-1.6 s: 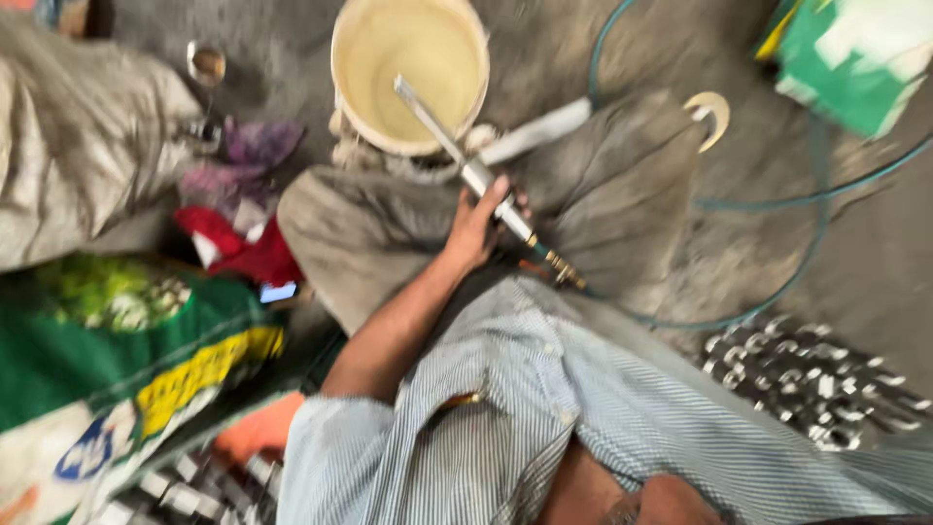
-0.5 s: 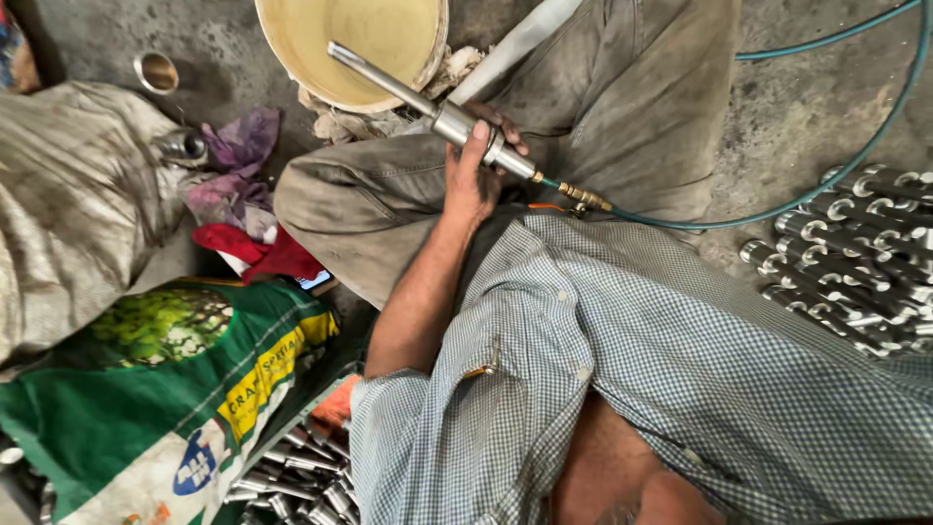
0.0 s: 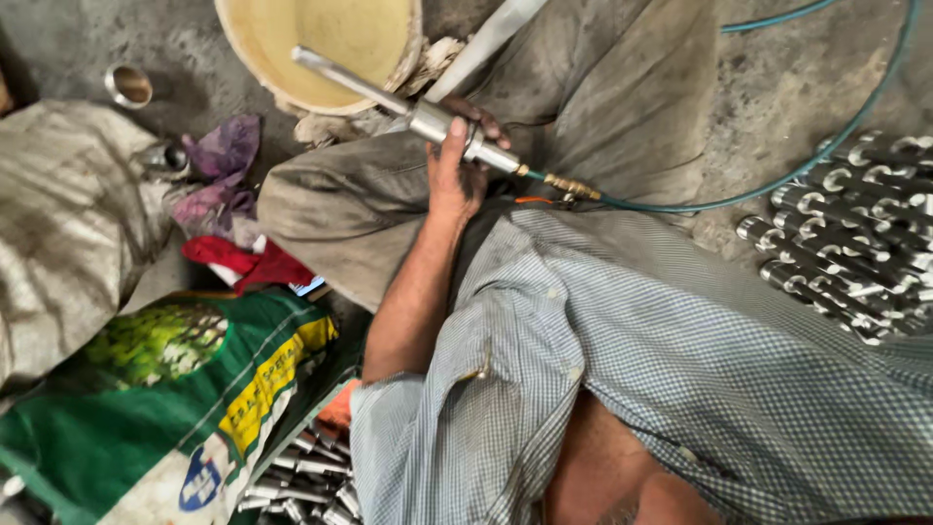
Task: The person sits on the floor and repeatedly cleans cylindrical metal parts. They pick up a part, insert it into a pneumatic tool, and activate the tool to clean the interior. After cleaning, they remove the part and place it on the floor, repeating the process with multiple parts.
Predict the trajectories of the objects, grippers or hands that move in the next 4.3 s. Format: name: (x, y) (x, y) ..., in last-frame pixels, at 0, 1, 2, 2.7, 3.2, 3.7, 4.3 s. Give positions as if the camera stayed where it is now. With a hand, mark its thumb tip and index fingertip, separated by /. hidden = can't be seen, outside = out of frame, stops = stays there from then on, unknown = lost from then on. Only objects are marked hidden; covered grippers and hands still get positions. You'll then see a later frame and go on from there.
pneumatic tool with orange valve and hose: (499, 157) (461, 109) (524, 59) (512, 127) (868, 106) (917, 60) outside
cylindrical steel part with stem: (397, 104) (338, 59) outside (445, 52) outside hidden hidden
left hand: (460, 123)/(473, 117) (402, 61)/(423, 60) (477, 61)/(444, 18) (564, 107)/outside (627, 124)/(611, 72) (594, 120)/(577, 73) (313, 343)/(302, 297)
right hand: (651, 194)/(627, 140) (562, 204)/(564, 170) (507, 91)/(507, 36) (505, 152)/(515, 92) (917, 75)/(892, 86) unknown

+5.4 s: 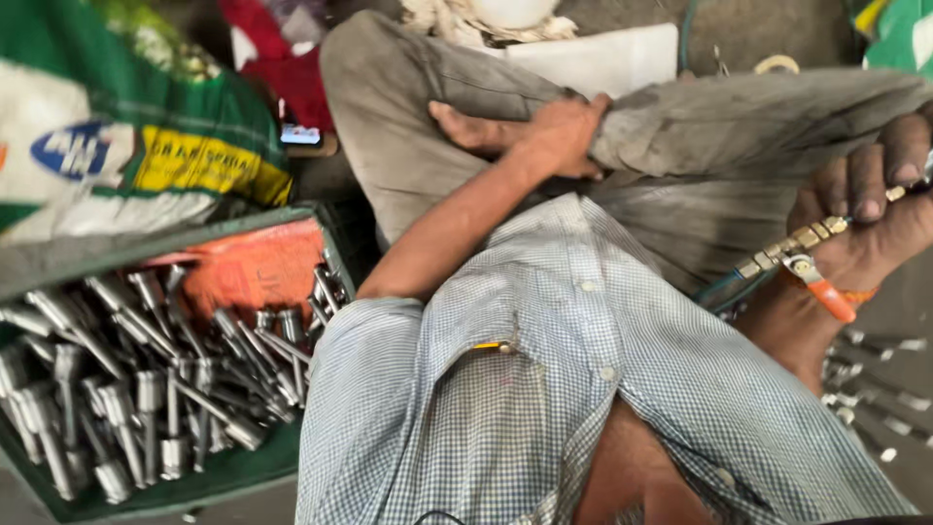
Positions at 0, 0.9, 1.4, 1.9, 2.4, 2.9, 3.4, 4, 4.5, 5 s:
pneumatic tool with orange valve and hose: (907, 182) hidden hidden outside (592, 39) (616, 47) outside outside outside outside
cylindrical steel part with stem: hidden hidden hidden (216, 309) outside outside outside outside outside outside
left hand: (596, 179)/(598, 102) (286, 223)/(243, 182) (336, 297)/(330, 305) (222, 285)/(214, 286) outside outside outside outside outside (734, 38)/outside

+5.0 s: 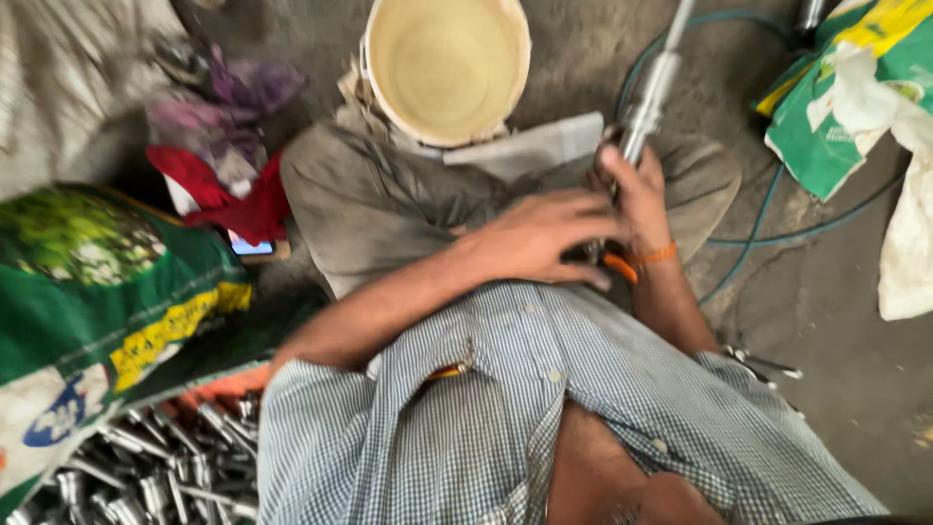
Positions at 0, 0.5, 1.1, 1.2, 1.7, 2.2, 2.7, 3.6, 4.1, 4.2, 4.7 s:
pneumatic tool with orange valve and hose: (637, 134) (633, 119) (535, 197) (528, 190) (518, 179) (515, 175) (518, 170) (542, 147) (547, 140) (546, 136) (531, 122)
cylindrical steel part with stem: (666, 61) (665, 29) (487, 115) (481, 111) (467, 108) (465, 105) (465, 102) (474, 90) (476, 87) (475, 85) (462, 76)
left hand: (600, 266)/(616, 212) (589, 204)/(581, 192) (532, 156)/(550, 178) (522, 147)/(539, 171) (512, 144)/(535, 160) (508, 137)/(542, 154) (494, 135)/(542, 139) (509, 141)/(539, 144) (513, 131)/(533, 142) (512, 129)/(533, 139) (493, 122)/(544, 138)
right hand: (606, 150)/(605, 139) (600, 144)/(607, 144) (556, 204)/(543, 210) (545, 208)/(546, 188) (522, 238)/(529, 178) (522, 239)/(526, 177) (528, 235)/(526, 177) (601, 176)/(556, 143) (620, 165)/(538, 147) (620, 163)/(547, 141) (596, 141)/(547, 113)

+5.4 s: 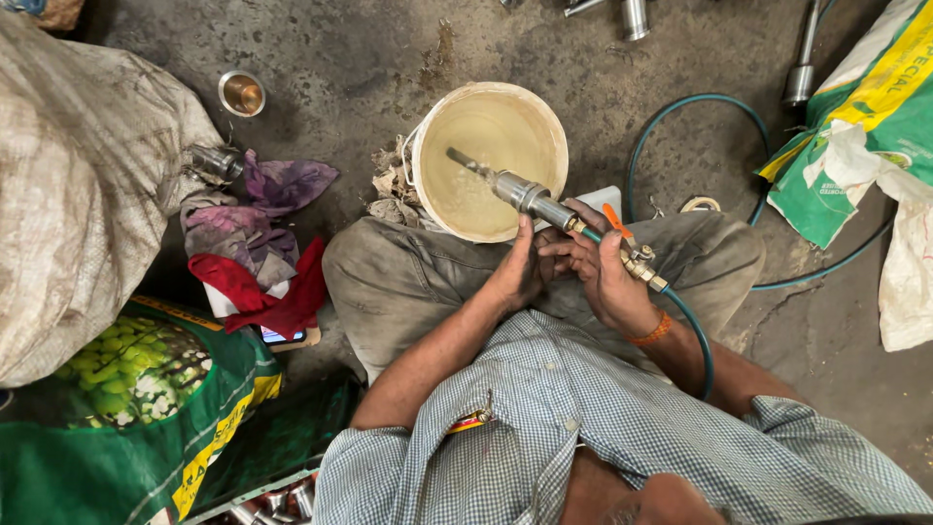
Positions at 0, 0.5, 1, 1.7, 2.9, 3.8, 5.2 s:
pneumatic tool with orange valve and hose: (554, 213) (558, 238) (486, 273) (565, 284) (610, 305) (589, 272) (523, 231)
cylindrical steel part with stem: (494, 178) (495, 188) (443, 201) (546, 252) (629, 239) (547, 187) (489, 180)
left hand: (519, 216)/(579, 227) (509, 233)/(560, 236) (473, 242)/(482, 243) (576, 268)/(564, 266) (632, 288)/(626, 257) (596, 229)/(583, 231) (540, 204)/(530, 197)
right hand: (617, 236)/(572, 206) (631, 280)/(579, 237) (747, 266)/(759, 258) (682, 218)/(684, 212) (690, 298)/(680, 271) (740, 219)/(749, 210) (515, 254)/(510, 245)

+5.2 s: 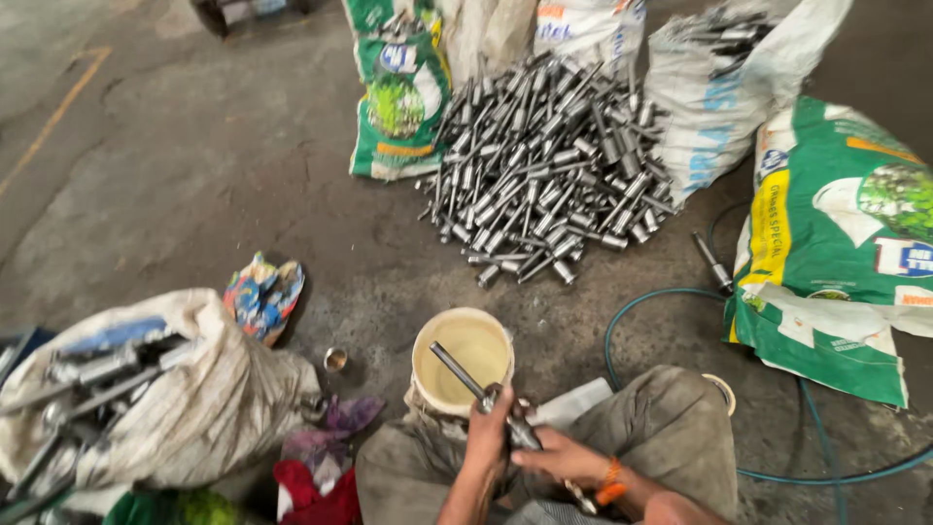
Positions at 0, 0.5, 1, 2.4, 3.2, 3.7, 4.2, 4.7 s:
pneumatic tool with orange valve and hose: (523, 435) (506, 456) (515, 454) (502, 423) (524, 415) (524, 432) (511, 458) (512, 493)
cylindrical steel part with stem: (474, 386) (456, 414) (454, 412) hidden outside hidden hidden hidden
cylindrical steel part with stem: hidden hidden hidden hidden hidden hidden outside (425, 477)
left hand: (505, 390)/(507, 393) (492, 424)/(480, 388) (411, 414)/(413, 386) unknown
right hand: (519, 456)/(518, 453) (503, 475)/(492, 441) (512, 480)/(499, 455) (501, 443)/(513, 441) (523, 441)/(536, 434) (519, 458)/(529, 448) (507, 489)/(512, 477) (517, 521)/(517, 479)

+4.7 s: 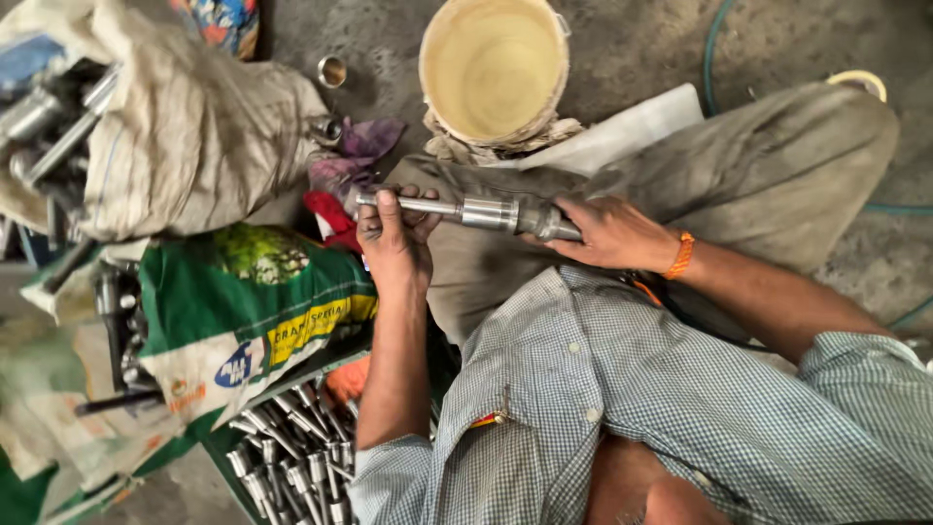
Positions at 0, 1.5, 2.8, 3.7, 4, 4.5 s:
pneumatic tool with orange valve and hose: (548, 220) (561, 240) (609, 168) (607, 176) stops
cylindrical steel part with stem: (452, 209) (482, 216) (585, 126) (595, 152) (596, 152) (600, 159)
left hand: (387, 197)/(394, 196) (431, 207)/(425, 189) (612, 322)/(645, 267) (646, 506)/(814, 447) (659, 513)/(820, 425) (665, 520)/(801, 402)
right hand: (551, 246)/(555, 206) (554, 267)/(548, 245) (596, 193)/(594, 186) stops

